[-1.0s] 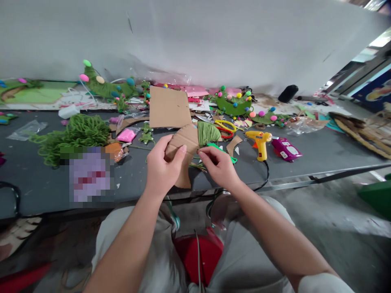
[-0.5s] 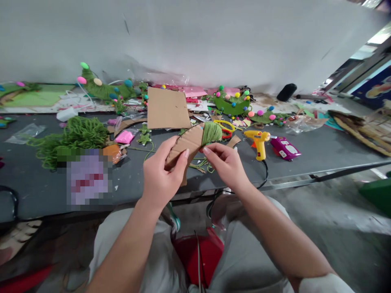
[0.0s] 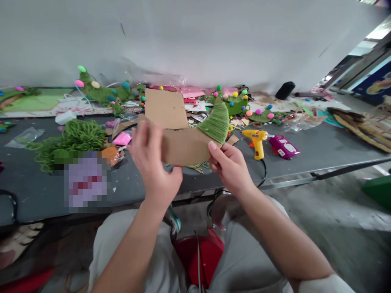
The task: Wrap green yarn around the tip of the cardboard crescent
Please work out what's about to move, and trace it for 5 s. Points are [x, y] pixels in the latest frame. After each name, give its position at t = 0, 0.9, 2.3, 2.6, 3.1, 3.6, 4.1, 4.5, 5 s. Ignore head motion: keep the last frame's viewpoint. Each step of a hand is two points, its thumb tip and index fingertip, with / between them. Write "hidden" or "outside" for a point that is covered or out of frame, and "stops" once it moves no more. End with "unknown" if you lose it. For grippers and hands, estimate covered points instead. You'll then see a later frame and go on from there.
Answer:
cardboard crescent partly wrapped in green yarn: [192, 146] [167, 139] [188, 138] [190, 138] [192, 150] [174, 141] [170, 141] [192, 156] [196, 151]
left hand: [175, 157]/[167, 129] [174, 148]/[167, 145] [187, 155]/[178, 136] [185, 157]/[177, 137] [176, 158]/[178, 137] [177, 149]/[170, 143] [171, 148]/[163, 140] [180, 160]/[184, 152] [168, 147]/[183, 143]
right hand: [212, 142]/[214, 156] [202, 148]/[201, 153] [203, 146]/[200, 153] [202, 148]/[200, 153] [210, 143]/[215, 156] [200, 148]/[205, 159] [199, 151]/[200, 156] [210, 139]/[206, 154] [216, 136]/[214, 154]

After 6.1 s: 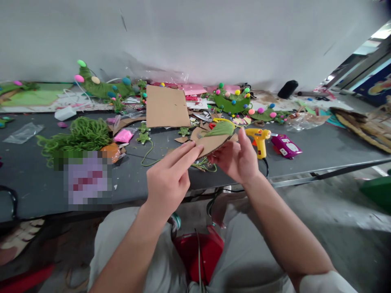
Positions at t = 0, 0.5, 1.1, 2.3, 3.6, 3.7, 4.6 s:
cardboard crescent partly wrapped in green yarn: [206, 143] [194, 144] [194, 151] [172, 134] [188, 139] [188, 139] [198, 151]
bundle of green yarn: [79, 138] [79, 138] [79, 138] [79, 138] [79, 138] [79, 138] [112, 144]
left hand: [185, 165]/[205, 147] [166, 150]/[166, 133] [170, 151]/[171, 166] [174, 146]/[171, 141] [187, 155]/[178, 132] [188, 156]/[178, 134] [136, 142]/[136, 121]
right hand: [234, 129]/[212, 143] [224, 133]/[208, 140] [228, 126]/[208, 132] [207, 141]/[202, 149] [200, 147]/[199, 151] [200, 148]/[199, 151] [216, 134]/[211, 135]

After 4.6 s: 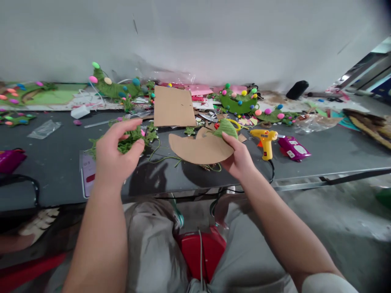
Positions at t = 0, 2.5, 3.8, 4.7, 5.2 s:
cardboard crescent partly wrapped in green yarn: [203, 150] [213, 137] [198, 157] [195, 134] [207, 142]
bundle of green yarn: [125, 140] [57, 138] stops
left hand: [145, 139]/[145, 119] [182, 140]/[168, 130] [189, 159]/[199, 147] [190, 152]/[186, 140] [183, 168]/[204, 148]
right hand: [221, 133]/[216, 135] [237, 123]/[230, 123] [214, 133]/[216, 154] [209, 138]/[206, 145] [224, 130]/[212, 153]

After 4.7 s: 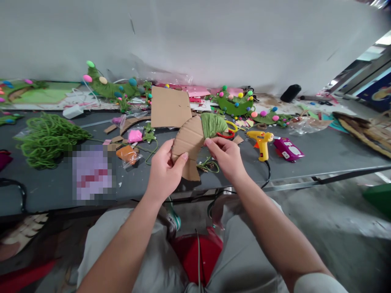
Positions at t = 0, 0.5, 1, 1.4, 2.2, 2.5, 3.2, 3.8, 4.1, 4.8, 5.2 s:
cardboard crescent partly wrapped in green yarn: [193, 136] [206, 144] [191, 140] [194, 151] [205, 171] [194, 155] [162, 139] [169, 139] [192, 162] [192, 138] [188, 136]
left hand: [189, 154]/[184, 142] [182, 170]/[203, 150] [165, 146]/[175, 141] [179, 149]/[179, 142] [187, 160]/[186, 147] [180, 151]/[175, 142] [163, 143]/[145, 128] [171, 148]/[161, 136] [184, 162]/[192, 152] [188, 156]/[182, 140] [185, 155]/[178, 139]
right hand: [207, 140]/[205, 147] [222, 132]/[211, 155] [218, 146]/[208, 147] [203, 174]/[199, 153] [212, 143]/[211, 154] [205, 153]/[209, 156] [196, 153]/[194, 157] [199, 147]/[198, 157] [207, 141]/[205, 160] [202, 142]/[203, 152] [197, 148]/[196, 149]

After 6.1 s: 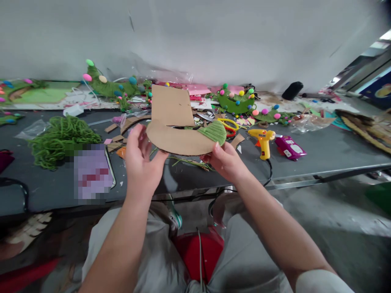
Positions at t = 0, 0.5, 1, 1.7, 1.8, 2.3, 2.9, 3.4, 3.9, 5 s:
cardboard crescent partly wrapped in green yarn: [188, 142] [176, 137] [166, 133] [192, 152] [190, 153] [188, 142] [185, 137] [200, 153] [191, 145] [166, 141]
left hand: [171, 148]/[151, 124] [182, 148]/[173, 138] [174, 146]/[163, 139] [165, 138]/[181, 141] [180, 146]/[187, 146] [190, 153]/[180, 134] [187, 151]/[175, 131] [184, 165]/[200, 159] [161, 142]/[160, 135] [167, 143]/[157, 131]
right hand: [213, 145]/[201, 146] [197, 150]/[201, 157] [195, 150]/[196, 154] [206, 143]/[204, 148] [205, 146]/[205, 148] [198, 145]/[201, 154] [194, 148]/[195, 151] [219, 132]/[194, 146] [212, 140]/[203, 147] [195, 146]/[200, 154]

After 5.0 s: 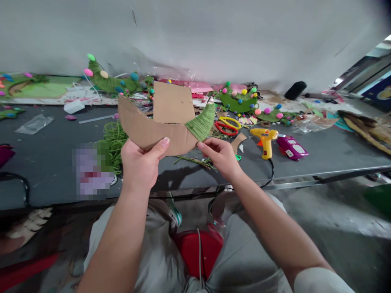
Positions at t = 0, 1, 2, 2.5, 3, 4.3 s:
cardboard crescent partly wrapped in green yarn: [169, 138] [211, 113] [264, 102] [341, 93] [217, 111] [183, 123]
bundle of green yarn: [113, 146] [113, 128] hidden hidden [52, 130] [52, 130]
left hand: [171, 140]/[160, 128] [113, 121]/[115, 114] unknown
right hand: [198, 144]/[203, 152] [229, 122]/[236, 138] [278, 111]/[283, 134] [343, 116]/[332, 130] [244, 117]/[247, 139] [216, 138]/[214, 144]

